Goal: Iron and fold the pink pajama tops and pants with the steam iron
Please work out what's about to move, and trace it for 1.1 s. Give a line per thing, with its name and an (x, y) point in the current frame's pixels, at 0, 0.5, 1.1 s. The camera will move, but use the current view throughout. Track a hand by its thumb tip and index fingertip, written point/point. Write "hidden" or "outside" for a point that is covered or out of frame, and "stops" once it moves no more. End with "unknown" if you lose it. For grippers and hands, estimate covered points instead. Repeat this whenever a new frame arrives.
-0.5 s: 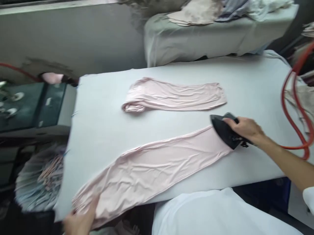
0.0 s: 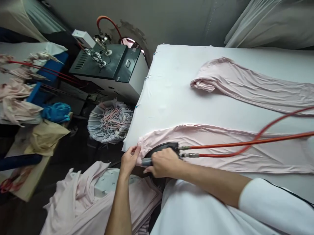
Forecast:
black steam iron: (161, 153) (279, 144) (280, 168)
pink pajama pants: (216, 149) (219, 147) (236, 145)
left hand: (138, 148)/(137, 150) (208, 143)/(195, 132) (245, 158)/(235, 148)
right hand: (141, 175)/(154, 166) (270, 130)/(280, 139) (280, 176)/(288, 176)

